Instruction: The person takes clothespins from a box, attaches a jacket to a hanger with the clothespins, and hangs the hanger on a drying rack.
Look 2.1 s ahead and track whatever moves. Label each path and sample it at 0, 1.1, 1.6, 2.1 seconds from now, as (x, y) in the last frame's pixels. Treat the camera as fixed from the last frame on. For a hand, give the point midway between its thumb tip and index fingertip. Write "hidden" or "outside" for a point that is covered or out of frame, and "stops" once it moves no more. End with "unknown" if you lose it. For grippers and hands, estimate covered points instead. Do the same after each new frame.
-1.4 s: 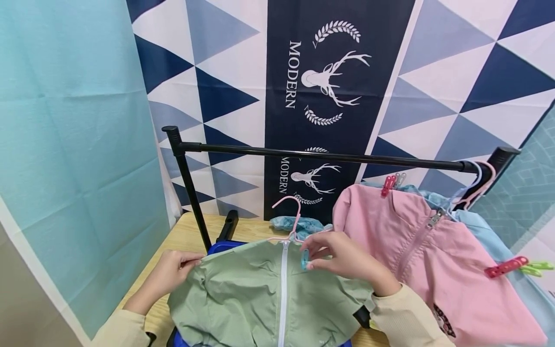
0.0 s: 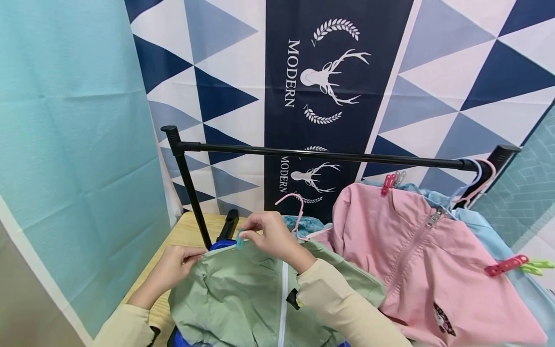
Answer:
pink plastic hanger: (297, 229) (296, 231) (300, 218) (295, 232)
right hand: (248, 234) (248, 230) (267, 237) (309, 246)

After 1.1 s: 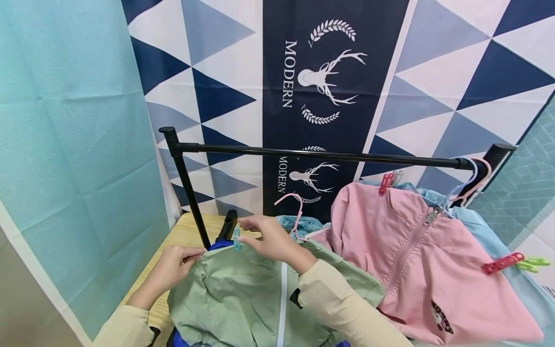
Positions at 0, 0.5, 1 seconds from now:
pink plastic hanger: (295, 230) (298, 218) (293, 232)
right hand: (246, 230) (265, 237) (307, 246)

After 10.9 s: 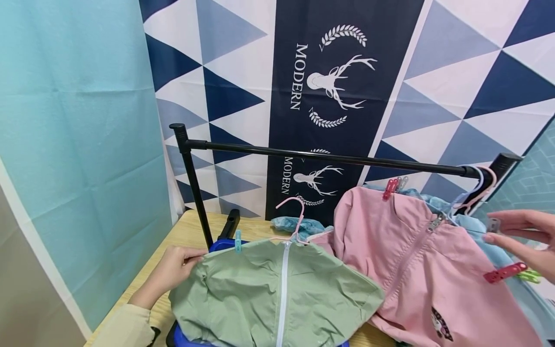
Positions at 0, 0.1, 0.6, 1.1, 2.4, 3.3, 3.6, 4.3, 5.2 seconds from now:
green zip jacket: (277, 294) (276, 293) (277, 294) (276, 294) (277, 294) (276, 294) (277, 294) (279, 287) (333, 221)
pink plastic hanger: (296, 234) (296, 234) (296, 235) (296, 234) (296, 234) (295, 234) (296, 235) (303, 223) (418, 141)
turquoise clothespin: (238, 241) (238, 241) (238, 241) (238, 241) (238, 241) (238, 241) (238, 241) (236, 227) (316, 119)
gray clothespin: (493, 226) (476, 229) (396, 233) (361, 238) (341, 256) (338, 256) (340, 256) (350, 247) (463, 199)
left hand: (214, 256) (213, 256) (214, 256) (214, 255) (214, 256) (214, 256) (214, 255) (212, 238) (233, 237)
right hand: (490, 221) (478, 227) (404, 236) (370, 238) (356, 248) (350, 251) (350, 259) (363, 260) (459, 214)

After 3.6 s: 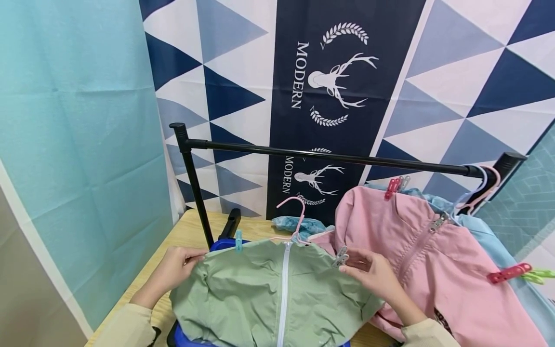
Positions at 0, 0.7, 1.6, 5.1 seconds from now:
green zip jacket: (277, 294) (279, 287) (334, 221) (424, 247)
pink plastic hanger: (297, 234) (304, 222) (420, 140) (502, 189)
turquoise clothespin: (238, 241) (236, 227) (317, 118) (417, 158)
gray clothespin: (341, 256) (352, 247) (466, 199) (554, 256)
left hand: (215, 255) (212, 238) (234, 237) (340, 200)
right hand: (351, 259) (364, 260) (462, 214) outside

